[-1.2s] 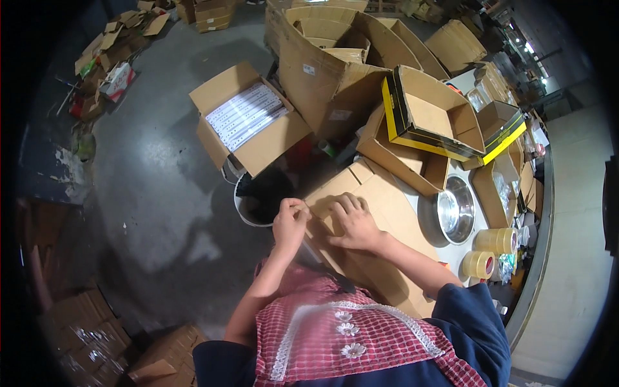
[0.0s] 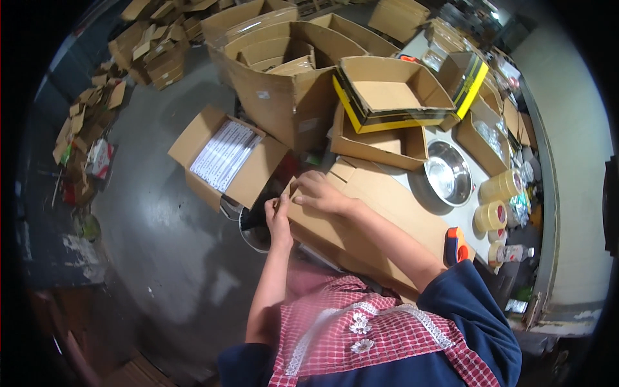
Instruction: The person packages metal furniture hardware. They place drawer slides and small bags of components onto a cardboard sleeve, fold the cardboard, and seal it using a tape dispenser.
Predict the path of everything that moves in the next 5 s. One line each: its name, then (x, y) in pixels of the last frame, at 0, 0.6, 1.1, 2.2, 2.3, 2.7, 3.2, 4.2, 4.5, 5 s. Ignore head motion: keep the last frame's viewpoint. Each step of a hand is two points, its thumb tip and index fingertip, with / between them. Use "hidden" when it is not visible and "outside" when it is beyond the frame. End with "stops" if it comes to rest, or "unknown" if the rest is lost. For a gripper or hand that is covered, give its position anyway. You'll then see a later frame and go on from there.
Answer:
long brown cardboard sleeve: (353, 247) (364, 256) (366, 251) (343, 238) (341, 238) (341, 238) (342, 239) (380, 265) (377, 265) (398, 268)
blue and orange tape dispenser: (456, 248) (456, 248) (421, 211) (360, 224) (357, 228) (357, 223) (360, 224) (477, 299) (464, 297) (448, 285)
left hand: (281, 195)/(283, 198) (275, 187)/(269, 196) (286, 189)/(275, 186) (267, 178)/(269, 198) (270, 178)/(274, 195) (286, 186)/(279, 200) (282, 191)/(289, 194) (289, 220)/(316, 188) (289, 221)/(315, 186) (386, 270)/(409, 251)
right hand: (295, 201)/(291, 187) (418, 235)/(426, 231) (421, 221)/(418, 228) (366, 227)/(370, 236) (364, 231)/(368, 237) (363, 229)/(369, 232) (365, 230)/(371, 221) (474, 298)/(478, 303) (462, 297)/(468, 301) (407, 273)/(413, 264)

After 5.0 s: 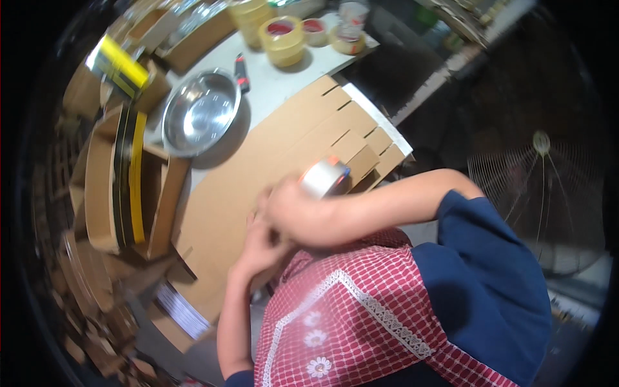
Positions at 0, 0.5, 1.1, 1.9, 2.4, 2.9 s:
long brown cardboard sleeve: (290, 221) (291, 239) (282, 232) (275, 250) (292, 264) (289, 278)
blue and orange tape dispenser: (325, 178) (351, 212) (351, 212) (351, 212) (351, 212) (346, 250)
left hand: (285, 240)/(274, 200) (338, 156)/(343, 146) (334, 142)/(338, 143) (347, 172)/(350, 170) (363, 189)/(363, 189) (373, 215)/(366, 223)
right hand: (297, 215)/(290, 200) (367, 183)/(370, 170) (340, 175)/(343, 164) (361, 199)/(357, 195) (371, 230)/(365, 223) (299, 274)/(298, 257)

